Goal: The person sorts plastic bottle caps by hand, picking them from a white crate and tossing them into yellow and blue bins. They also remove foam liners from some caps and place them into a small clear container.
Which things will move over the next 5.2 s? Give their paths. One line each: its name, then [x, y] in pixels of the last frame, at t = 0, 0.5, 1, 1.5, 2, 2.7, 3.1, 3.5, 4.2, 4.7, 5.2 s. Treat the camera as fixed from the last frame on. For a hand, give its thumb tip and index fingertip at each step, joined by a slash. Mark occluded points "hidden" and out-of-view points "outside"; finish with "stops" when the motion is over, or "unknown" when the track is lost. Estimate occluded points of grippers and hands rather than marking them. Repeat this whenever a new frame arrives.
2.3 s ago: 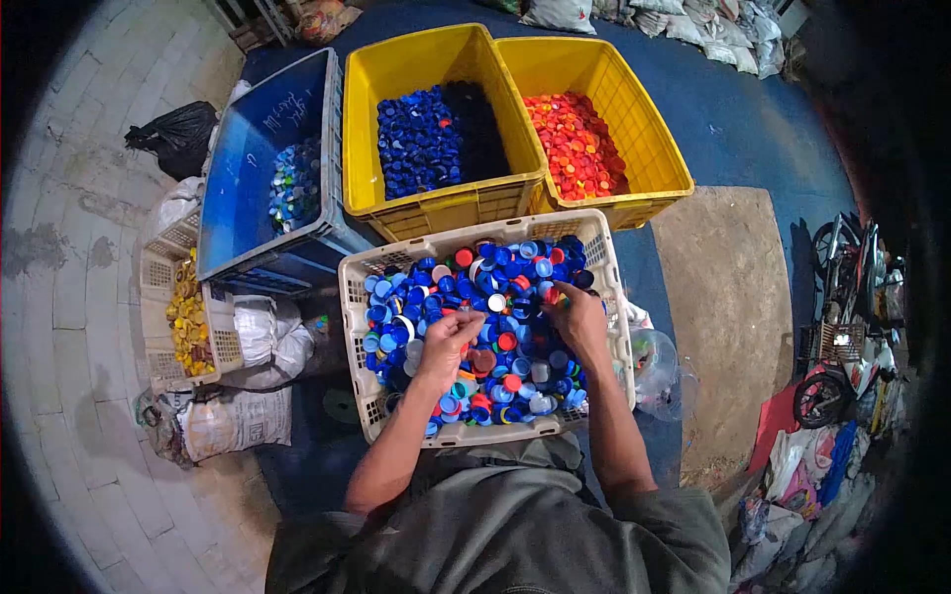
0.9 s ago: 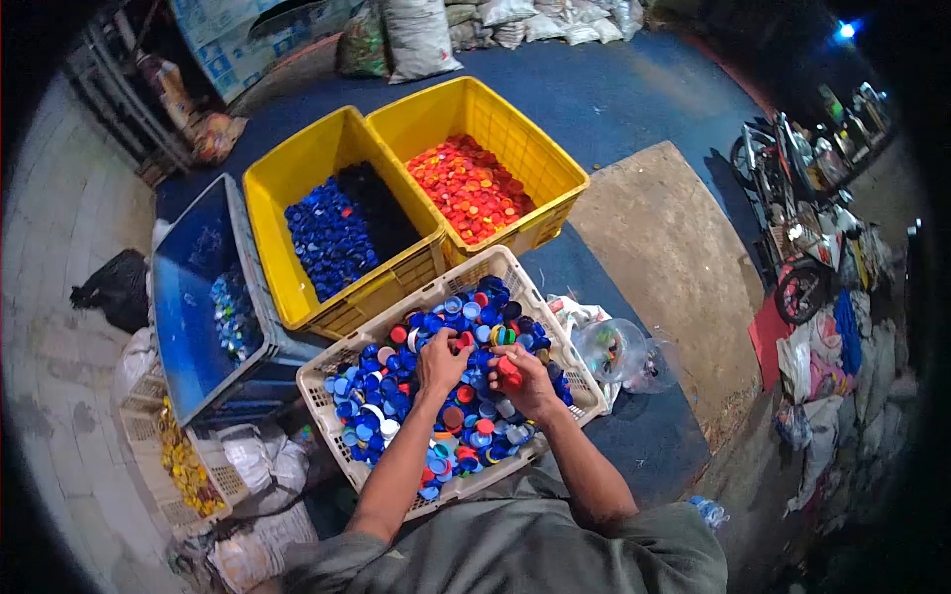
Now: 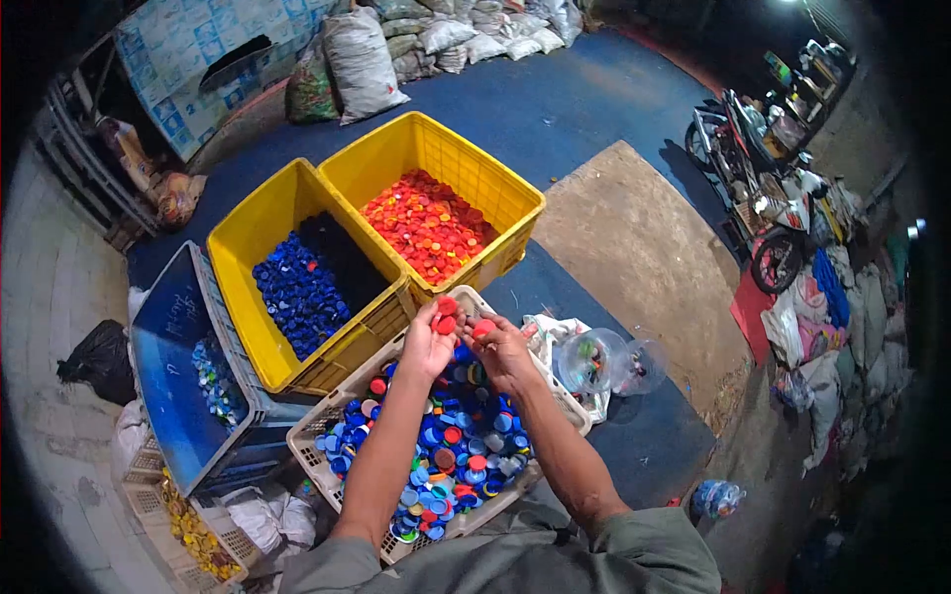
handful of dark blue bottle caps: hidden hidden hidden hidden hidden hidden hidden hidden [395, 373] [382, 414] [379, 450]
handful of dark blue bottle caps: hidden hidden hidden hidden hidden [477, 379] [445, 368] [440, 367] [479, 383] [457, 374] [440, 375]
left hand: [431, 301]/[446, 297] [394, 182]/[412, 198] [368, 324]/[376, 341] [392, 403]/[379, 397] [391, 388]/[382, 377] [423, 372]/[411, 369] [400, 396]/[392, 390] [392, 384]/[381, 386] [401, 365]/[382, 372] [387, 406]/[379, 399] [370, 437]/[373, 435]
right hand: [477, 339]/[478, 313] [473, 212]/[471, 212] [494, 308]/[493, 301] [471, 364]/[472, 354] [411, 381]/[412, 357] [470, 381]/[471, 365] [445, 377]/[441, 364] [443, 373]/[439, 365] [475, 377]/[469, 367] [456, 378]/[452, 363] [443, 371]/[442, 367]

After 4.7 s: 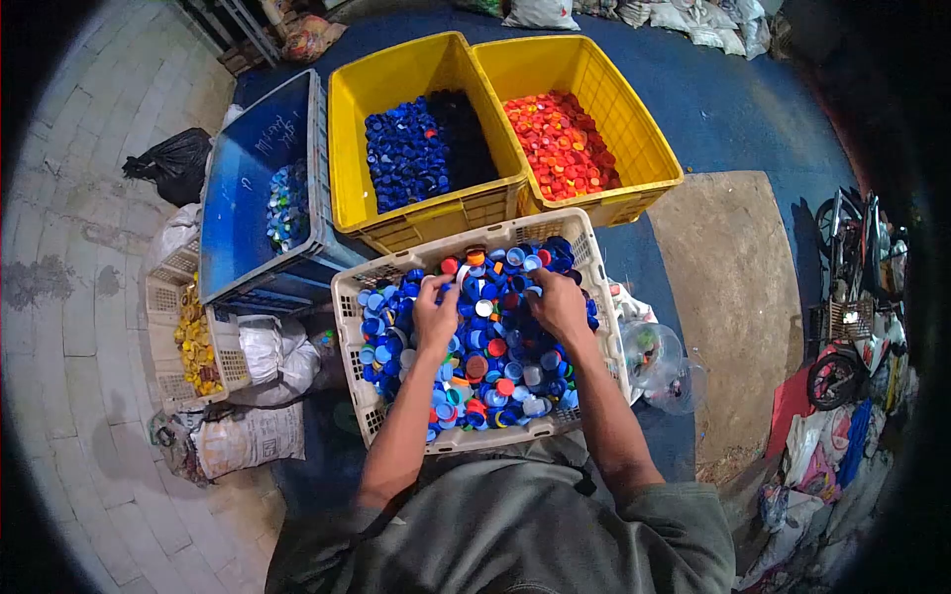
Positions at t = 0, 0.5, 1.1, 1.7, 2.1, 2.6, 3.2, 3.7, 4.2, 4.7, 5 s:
handful of dark blue bottle caps: [441, 296] [421, 329] [416, 280] [406, 307] [425, 337] [432, 332] hidden hidden hidden hidden hidden
handful of dark blue bottle caps: [535, 291] [517, 285] [515, 310] [499, 332] [472, 331] [460, 326] hidden hidden hidden hidden hidden
handful of white bottle caps: [409, 366] [409, 366] [409, 366] [409, 366] [409, 366] [409, 366] [409, 366] [409, 366] [409, 359] [357, 375] [376, 366]
left hand: [451, 290]/[446, 279] [419, 312]/[422, 312] [427, 275]/[411, 281] [401, 293]/[408, 286] [404, 326]/[422, 307] [421, 323]/[430, 304] [354, 248]/[370, 235] [385, 335]/[385, 332] [416, 366]/[397, 345] [338, 362]/[352, 354] [389, 352]/[384, 349]
right hand: [532, 294]/[535, 278] [522, 282]/[522, 278] [507, 318]/[525, 300] [503, 330]/[490, 317] [490, 345]/[462, 303] [467, 348]/[456, 311] [472, 234]/[475, 223] [529, 320]/[529, 310] [487, 339]/[485, 325] [409, 391]/[406, 371] [411, 390]/[407, 370]

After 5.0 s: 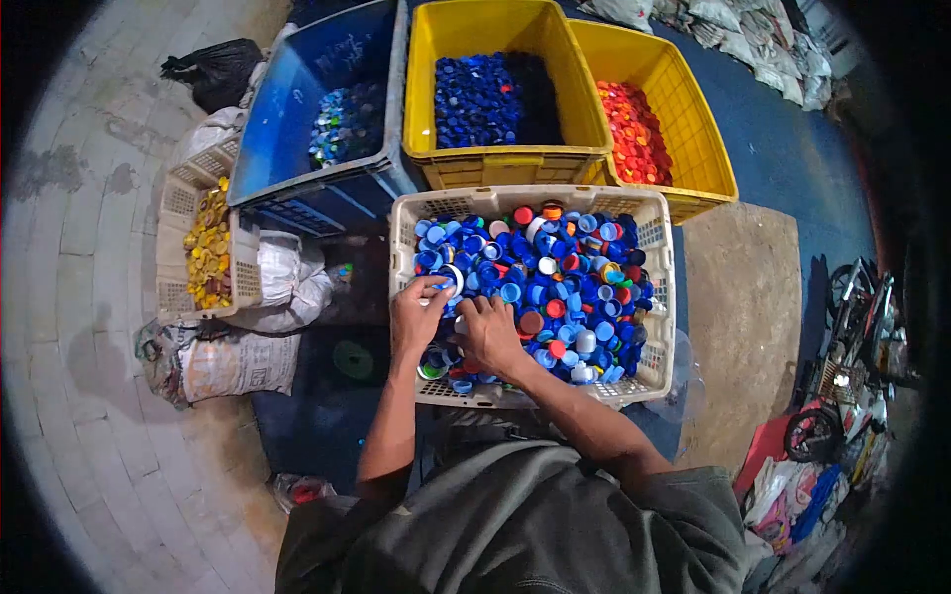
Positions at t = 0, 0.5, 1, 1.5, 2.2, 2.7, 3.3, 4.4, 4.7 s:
large white-rimmed printed lid: [449, 281] [449, 281] [449, 281] [449, 281] [449, 281] [448, 279] [458, 274] [651, 325] [642, 326]
handful of white bottle caps: [426, 301] [490, 322] [512, 332] [535, 342] [498, 335] hidden hidden hidden hidden
handful of translucent bottle caps: [461, 324] [604, 327] [624, 332] [592, 337] [537, 319] [532, 312] [552, 313] [642, 349] [633, 347]
left hand: [450, 289]/[443, 285] [518, 330]/[509, 324] [572, 384]/[592, 369] [557, 317]/[556, 318] [498, 298]/[512, 304] [461, 297]/[451, 292] [449, 282]/[450, 286] [577, 345]/[583, 331] [579, 351]/[582, 323]
right hand: [463, 334]/[466, 311] [608, 309]/[594, 307] [628, 303]/[622, 303] [575, 337]/[574, 312] [512, 325]/[519, 301] [519, 320]/[539, 307] [540, 318]/[545, 300] [684, 322]/[650, 311] [668, 328]/[644, 310]

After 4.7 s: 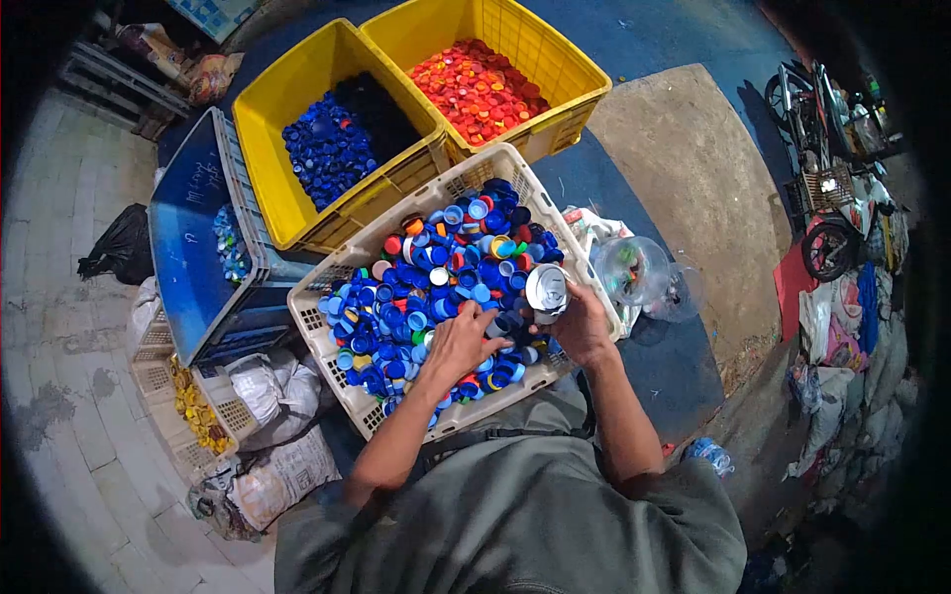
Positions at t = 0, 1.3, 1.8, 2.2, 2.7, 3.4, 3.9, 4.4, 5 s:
large white-rimmed printed lid: [547, 288] [526, 312] [511, 309] [563, 315] [703, 326] hidden hidden hidden hidden
large blue and white lid: [415, 251] [419, 248] [429, 272] [511, 283] [697, 282] [694, 252] hidden hidden hidden
handful of white bottle caps: hidden hidden hidden [485, 329] hidden hidden [460, 258] [391, 348] [433, 343]
left hand: [503, 342]/[492, 314] [425, 247]/[402, 245] [430, 301]/[428, 297] [510, 313]/[503, 296] [690, 279]/[682, 272] [697, 236]/[682, 244] [455, 241]/[473, 234] [387, 348]/[393, 325] [444, 346]/[426, 328]
right hand: [569, 278]/[540, 271] [552, 306]/[512, 291] [541, 294]/[488, 287] [584, 307]/[550, 288] [710, 327]/[704, 309] [694, 292]/[683, 292] [646, 241]/[652, 226] [474, 297]/[464, 270] [467, 275]/[461, 253]

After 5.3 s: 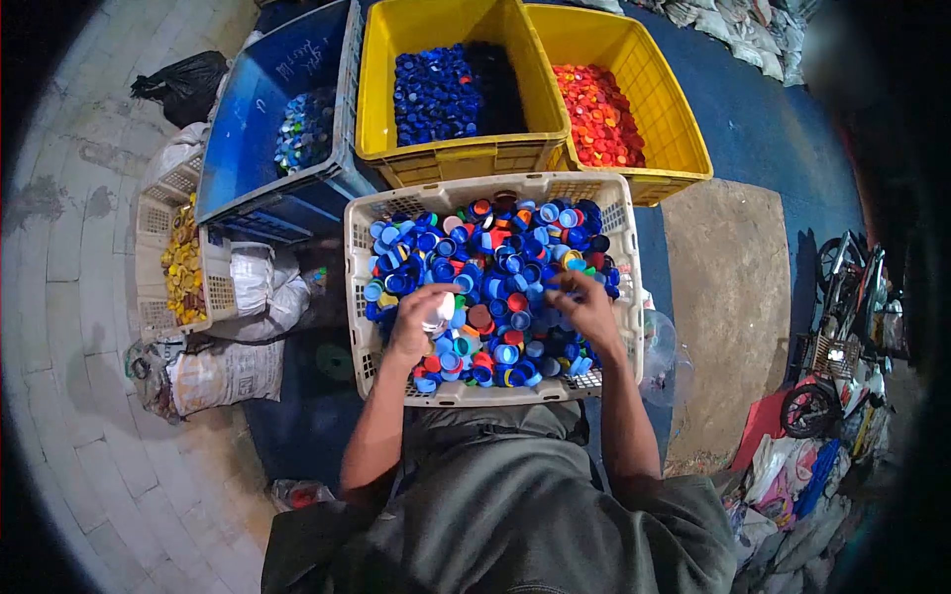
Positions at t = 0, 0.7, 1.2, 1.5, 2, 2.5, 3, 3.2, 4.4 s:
handful of white bottle caps: [440, 312] [381, 335] [364, 345] [363, 349] [375, 326] [429, 335] [431, 322] [429, 333] [402, 325]
white bottle cap: hidden hidden hidden hidden hidden [462, 312] [453, 306] [429, 298] [403, 288]
small green bottle cap: hidden hidden hidden hidden hidden hidden hidden [441, 300] [411, 283]
left hand: [440, 296]/[455, 291] [363, 310]/[376, 316] [363, 314]/[366, 311] [358, 313]/[368, 317] [381, 295]/[376, 288] [457, 342]/[452, 309] [460, 323]/[453, 288] [440, 306]/[440, 285] [419, 294]/[413, 279]
right hand: [553, 297]/[554, 283] [460, 337]/[461, 328] [458, 338]/[462, 336] [464, 332]/[471, 325] [456, 338]/[457, 328] [471, 319]/[478, 318] [479, 308]/[476, 295] [491, 298]/[486, 276] [471, 288]/[463, 265]

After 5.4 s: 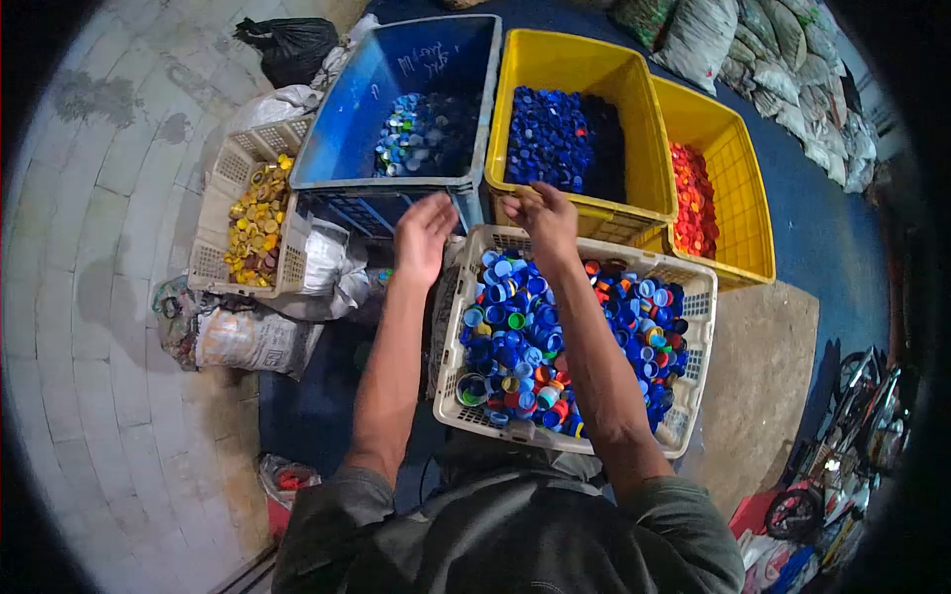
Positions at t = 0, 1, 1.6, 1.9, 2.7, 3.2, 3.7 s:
handful of light blue bottle caps: hidden [486, 289] [449, 317] [495, 283] [481, 292] [444, 338] [477, 318]
left hand: [432, 201]/[440, 199] [499, 297]/[481, 269] [458, 293]/[457, 293] [491, 284]/[488, 267] [482, 290]/[488, 284] [456, 308]/[457, 316] [473, 323]/[469, 309]
right hand: [525, 198]/[526, 186] [555, 303]/[557, 290] [496, 277]/[504, 264] [539, 291]/[551, 276] [551, 276]/[544, 269] [496, 258]/[501, 261] [544, 297]/[545, 297]

